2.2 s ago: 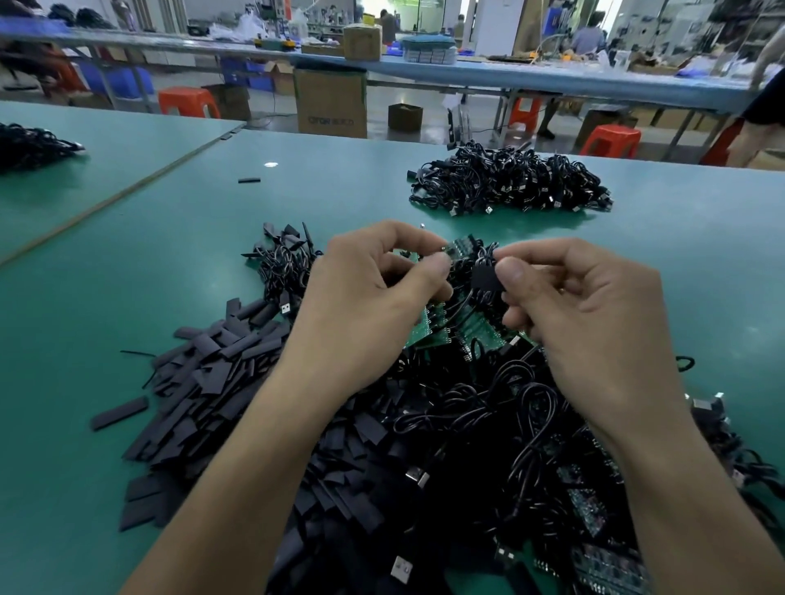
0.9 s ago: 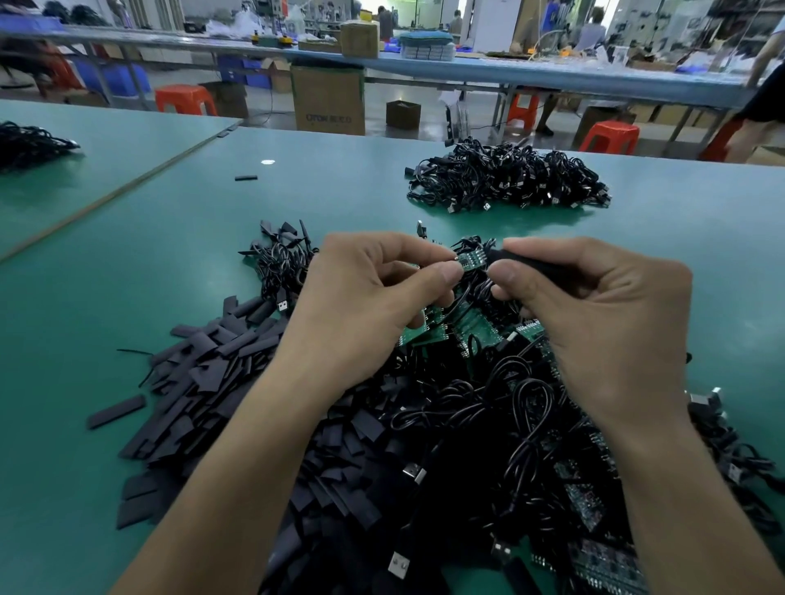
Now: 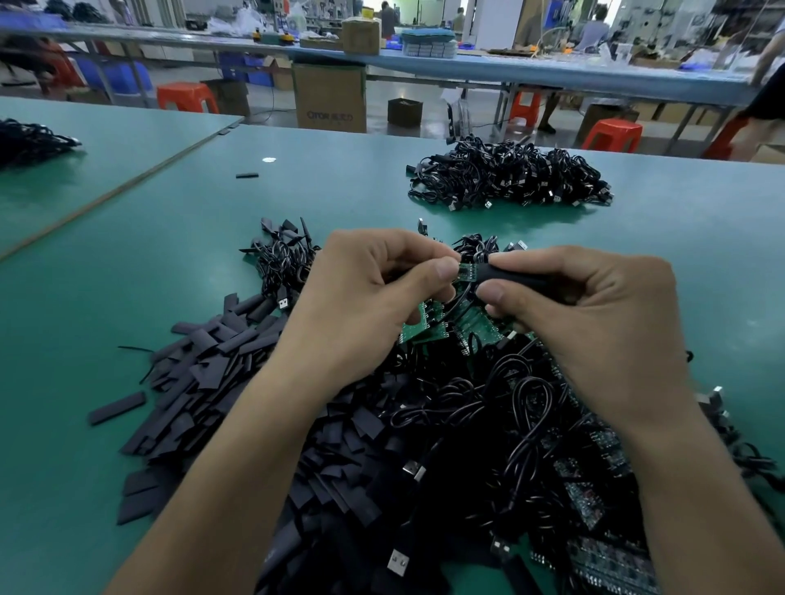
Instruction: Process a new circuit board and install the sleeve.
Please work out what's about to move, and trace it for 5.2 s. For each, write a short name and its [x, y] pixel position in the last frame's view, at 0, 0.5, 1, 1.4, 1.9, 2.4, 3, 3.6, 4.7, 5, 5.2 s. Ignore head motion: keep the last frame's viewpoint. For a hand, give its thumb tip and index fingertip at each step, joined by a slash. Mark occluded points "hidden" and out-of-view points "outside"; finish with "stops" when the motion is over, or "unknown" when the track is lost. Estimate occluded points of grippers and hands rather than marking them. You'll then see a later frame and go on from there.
small circuit board with black USB cable: [466, 271] [466, 281] [471, 274] [465, 280] [464, 279] [461, 257] [463, 260] [455, 247] hidden hidden hidden
flat black sleeve: [518, 278] [511, 290] [519, 282] [508, 284] [501, 275] [490, 233] [490, 234] [485, 226] hidden hidden hidden
left hand: [453, 263]/[462, 262] [464, 281]/[452, 268] [446, 268]/[454, 295] [450, 270]/[447, 304] [452, 268]/[455, 299] [461, 268]/[469, 283] [459, 272]/[465, 289] [456, 261]/[460, 278] [331, 261]/[330, 266] [442, 333]/[425, 333] [454, 349]/[436, 329]
right hand: [481, 289]/[489, 253] [467, 296]/[469, 265] [482, 283]/[486, 262] [474, 292]/[479, 256] [471, 279]/[485, 232] [478, 254]/[522, 191] [489, 245]/[520, 180] [493, 235]/[533, 178] [468, 317]/[435, 302] [513, 324]/[482, 295] [531, 354]/[480, 316]

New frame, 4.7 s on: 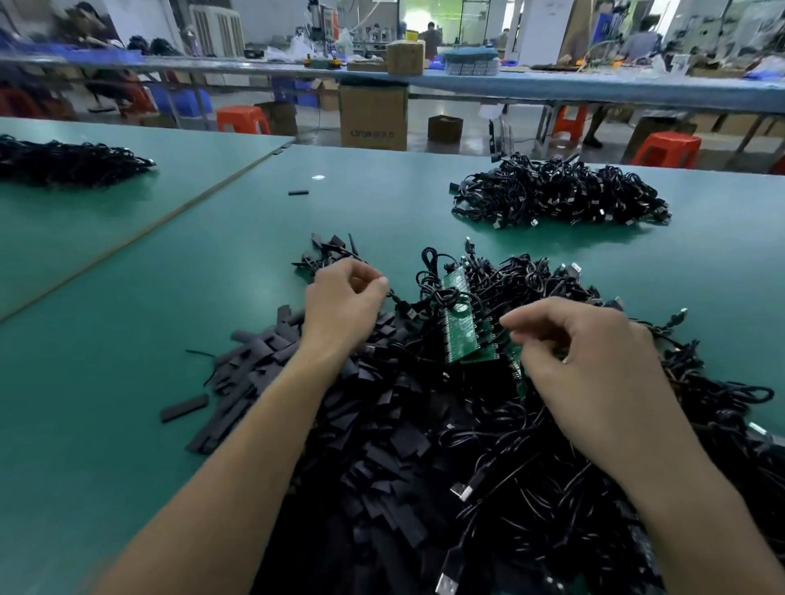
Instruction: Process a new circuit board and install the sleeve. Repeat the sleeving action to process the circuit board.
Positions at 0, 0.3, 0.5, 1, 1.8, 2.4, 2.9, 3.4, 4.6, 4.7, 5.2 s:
small circuit board with black USB cable: hidden hidden hidden hidden [529, 313] [520, 296] [377, 202] [394, 213] [504, 296] [504, 293] [503, 287]
green circuit board panel with cables: hidden [599, 353] [595, 357] [598, 386] [590, 392] [584, 381] [612, 399] [633, 413] stops
left hand: [382, 278]/[382, 283] [496, 355]/[478, 354] [509, 373]/[489, 351] [557, 397]/[538, 356] [534, 315]/[526, 332] [520, 292]/[521, 319] [362, 191]/[381, 208] [383, 223]/[388, 213] [490, 301]/[483, 296] stops
right hand: [523, 340]/[490, 323] [570, 350]/[536, 318] [589, 381]/[535, 340] [565, 354]/[551, 315] [545, 329]/[523, 329] [546, 317]/[538, 321] [523, 327]/[521, 288] [401, 403]/[375, 391] [535, 291]/[533, 250] [537, 288]/[529, 260] [542, 289]/[531, 269]

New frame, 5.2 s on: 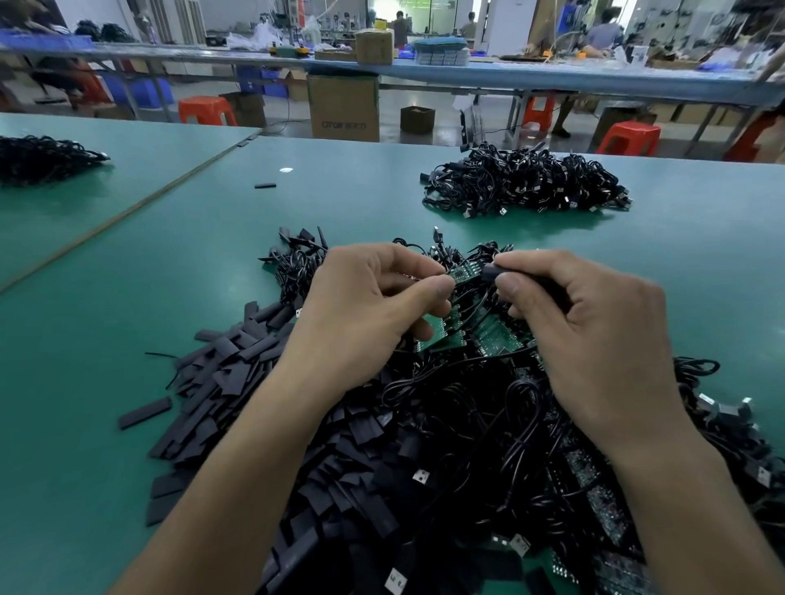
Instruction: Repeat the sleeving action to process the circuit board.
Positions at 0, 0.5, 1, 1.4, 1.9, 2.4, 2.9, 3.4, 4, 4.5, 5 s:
small circuit board with black USB cable: [464, 274] [466, 282] [467, 292] [470, 288] [466, 298] [470, 281] [471, 274] [508, 277] [323, 261] hidden hidden
flat black sleeve: [525, 281] [524, 287] [512, 299] [518, 294] [510, 299] [494, 253] [496, 247] [548, 238] [309, 235] hidden hidden
green circuit board panel with cables: [593, 391] [593, 391] [593, 391] [593, 391] [593, 391] [593, 391] [593, 391] [593, 391] [560, 378] [534, 367] [541, 371]
left hand: [451, 283]/[445, 285] [449, 290]/[453, 285] [462, 300]/[452, 287] [455, 288]/[455, 320] [457, 297]/[460, 325] [464, 281]/[473, 316] [469, 276]/[484, 303] [497, 358]/[489, 340] [325, 231]/[311, 250] [489, 298]/[488, 296] [487, 311]/[487, 314]
right hand: [501, 275]/[491, 255] [491, 288]/[484, 254] [480, 303]/[474, 271] [490, 292]/[486, 268] [483, 298]/[475, 270] [500, 255]/[515, 209] [497, 252]/[514, 202] [541, 240]/[575, 193] [522, 321]/[504, 289] [489, 331]/[484, 274] [488, 321]/[499, 290]

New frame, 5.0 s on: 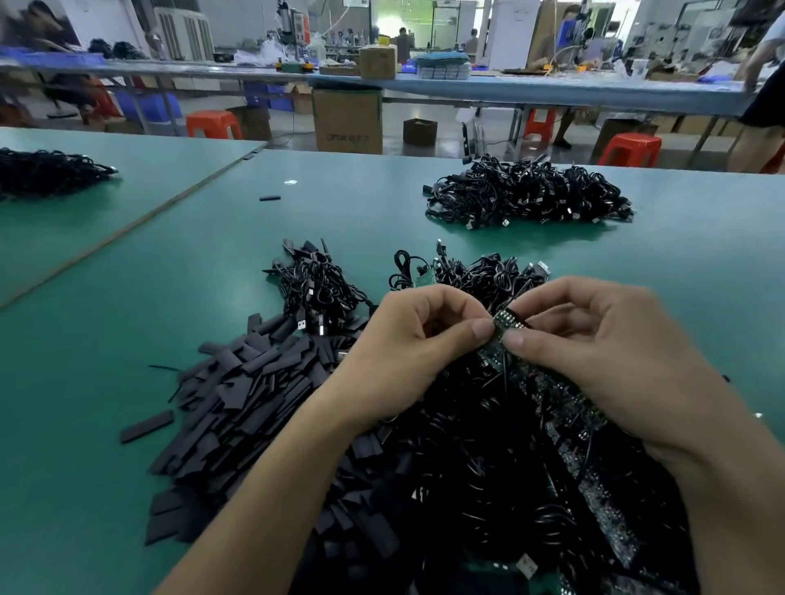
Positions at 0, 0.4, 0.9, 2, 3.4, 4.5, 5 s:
small circuit board with black USB cable: [497, 324] [497, 318] [497, 322] [338, 186] [462, 283] [473, 286] [466, 303]
flat black sleeve: hidden hidden hidden hidden [519, 283] [536, 288] [523, 308]
green circuit board panel with cables: [546, 386] [549, 385] [545, 380] [557, 406] stops
left hand: [491, 325]/[491, 329] [503, 319]/[496, 332] [498, 318]/[506, 338] [327, 202]/[335, 158] [441, 279]/[463, 288] [450, 286]/[475, 286] [442, 291]/[479, 302]
right hand: [491, 336]/[502, 305] [495, 337]/[516, 294] [520, 354]/[517, 307] [388, 387]/[366, 377] [506, 291]/[499, 255] [509, 283]/[508, 253] [500, 315]/[491, 278]

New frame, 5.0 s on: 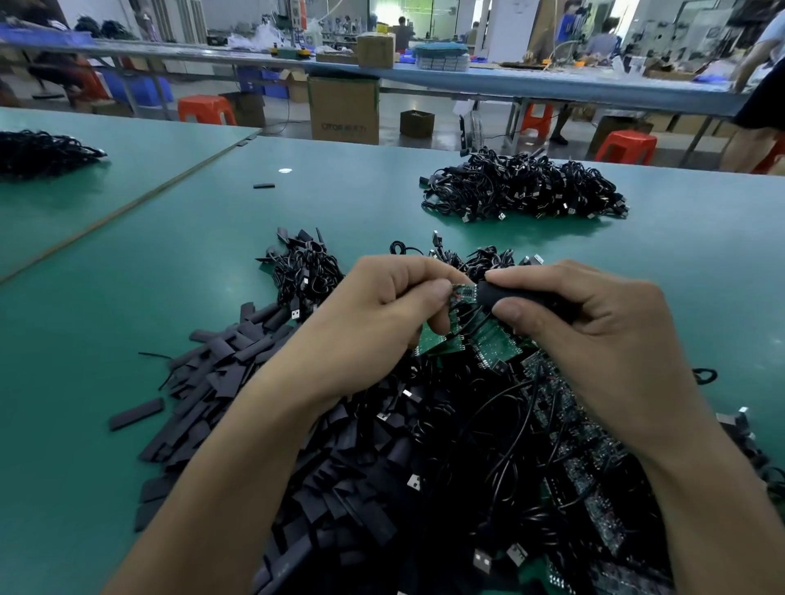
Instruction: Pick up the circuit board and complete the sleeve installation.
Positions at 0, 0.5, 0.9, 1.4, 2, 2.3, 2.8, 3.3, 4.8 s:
small circuit board with black USB cable: [464, 293] [464, 297] [474, 297] [471, 296] [475, 291] [474, 283] [479, 291] [493, 279] hidden
flat black sleeve: [521, 298] [518, 302] [522, 304] [517, 300] [504, 267] [500, 257] [502, 261] [565, 239] hidden
green circuit board panel with cables: [562, 405] [562, 405] [562, 405] [562, 405] [562, 405] [562, 405] [562, 405] [562, 405] [539, 379]
left hand: [439, 281]/[476, 293] [443, 283]/[474, 298] [464, 294]/[449, 307] [460, 296]/[466, 316] [470, 296]/[477, 314] [472, 294]/[480, 308] [477, 300]/[489, 315] [479, 325]/[481, 323] [487, 339]/[478, 340]
right hand: [498, 305]/[489, 268] [487, 302]/[481, 272] [490, 303]/[481, 277] [491, 298]/[484, 269] [501, 265]/[526, 227] [501, 259]/[529, 213] [497, 261]/[521, 217] [564, 239]/[610, 200] [481, 326]/[488, 328]

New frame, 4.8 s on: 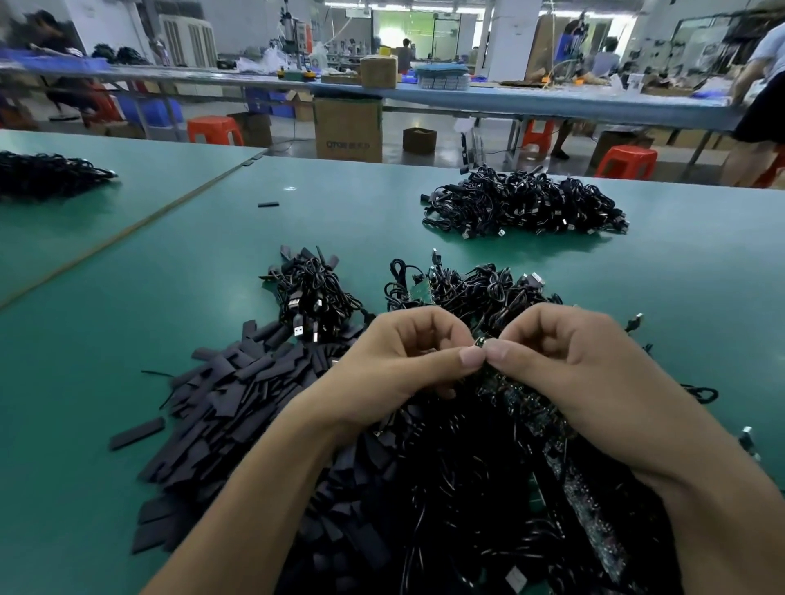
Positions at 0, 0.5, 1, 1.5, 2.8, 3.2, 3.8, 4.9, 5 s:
small circuit board with black USB cable: [481, 348] [488, 352] [454, 323] [362, 238] [344, 228] [335, 234] [384, 224] [459, 288] [459, 290]
flat black sleeve: hidden hidden hidden hidden hidden hidden [418, 341] [523, 295] [523, 298]
green circuit board panel with cables: [530, 402] [541, 409] [549, 415] [558, 418] hidden [598, 430] [598, 430] hidden hidden
left hand: [482, 360]/[472, 361] [494, 354]/[489, 363] [462, 316]/[462, 331] [358, 234]/[366, 241] [329, 217]/[345, 227] [327, 244]/[342, 208] [377, 236]/[383, 230] [455, 295]/[456, 284] [459, 296]/[458, 284]
right hand: [475, 347]/[482, 349] [499, 367]/[485, 365] [497, 363]/[498, 361] [509, 345]/[517, 352] [514, 336]/[521, 292] [366, 397]/[335, 381] [425, 322]/[425, 329] [485, 298]/[501, 269] [484, 301]/[498, 275]

